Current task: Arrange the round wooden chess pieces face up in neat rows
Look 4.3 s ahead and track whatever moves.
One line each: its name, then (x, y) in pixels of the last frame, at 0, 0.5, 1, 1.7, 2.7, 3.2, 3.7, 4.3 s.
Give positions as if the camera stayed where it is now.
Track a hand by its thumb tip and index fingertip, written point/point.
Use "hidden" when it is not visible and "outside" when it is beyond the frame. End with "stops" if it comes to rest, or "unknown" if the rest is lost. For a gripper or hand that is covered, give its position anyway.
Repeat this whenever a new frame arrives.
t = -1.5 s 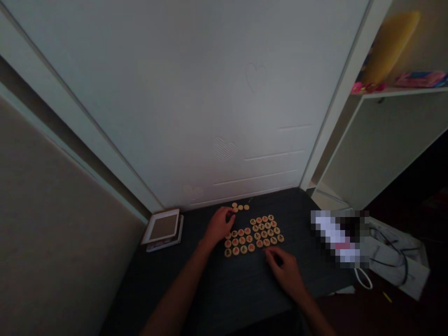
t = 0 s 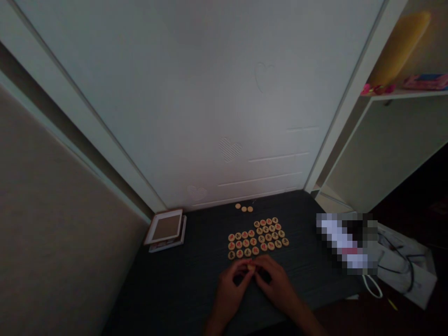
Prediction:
round wooden chess piece with red character: (251, 267) (250, 271) (252, 269) (251, 269) (252, 268) (252, 267) (253, 269) (242, 224)
left hand: (253, 271)/(253, 263) (254, 272)/(251, 272) (251, 269)/(253, 267) (252, 268)/(252, 270) (250, 266)/(254, 267) (252, 269)/(255, 267) (256, 276)/(260, 269) (245, 226)/(243, 225)
right hand: (256, 274)/(250, 267) (253, 279)/(250, 272) (253, 277)/(250, 264) (254, 279)/(249, 266) (253, 275)/(249, 265) (255, 271)/(251, 267) (257, 269)/(254, 269) (264, 262)/(260, 261)

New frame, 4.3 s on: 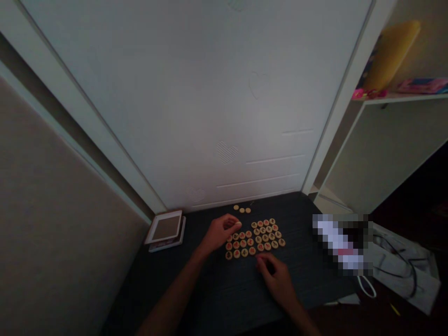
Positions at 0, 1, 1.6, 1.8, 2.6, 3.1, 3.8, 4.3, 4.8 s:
round wooden chess piece with red character: (239, 224) (248, 225) stops
round wooden chess piece with dark character: (248, 210) (248, 210) (248, 210) (248, 210) (250, 209) (254, 246) (250, 267) (250, 266) (250, 261)
left hand: (242, 226)/(240, 225) (250, 225)/(248, 226) (246, 215)/(246, 214) (249, 212)/(248, 209) (251, 212)/(255, 205) (254, 251)/(260, 241) (252, 268)/(254, 264) (249, 264)/(253, 261) (249, 266)/(251, 259)
right hand: (259, 261)/(256, 260) (260, 259)/(256, 261) (260, 259)/(256, 261) (260, 259)/(256, 260) (261, 258)/(257, 260) (264, 259)/(262, 249) (253, 273)/(248, 268) (251, 274)/(246, 262) (253, 268)/(248, 255)

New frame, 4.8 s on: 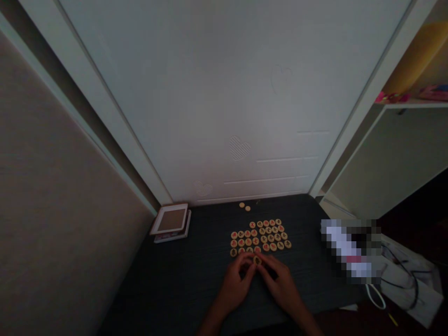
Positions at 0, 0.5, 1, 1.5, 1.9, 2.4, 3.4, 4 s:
right hand: (260, 268)/(255, 254) (260, 267)/(254, 258) (257, 271)/(253, 257) (260, 267)/(255, 254) (260, 266)/(257, 255) (261, 265)/(257, 258) (260, 265)/(256, 262) (263, 264)/(258, 263)

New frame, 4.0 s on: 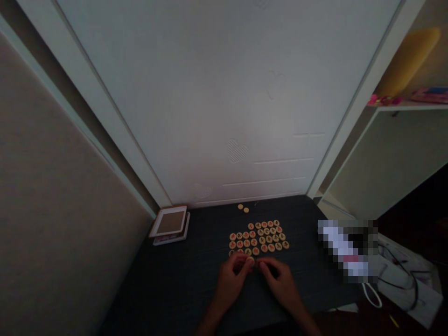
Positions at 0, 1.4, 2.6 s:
round wooden chess piece with dark character: (250, 260) (245, 223) (245, 225)
left hand: (252, 259)/(252, 259) (245, 223)/(246, 223) (244, 221)/(245, 219)

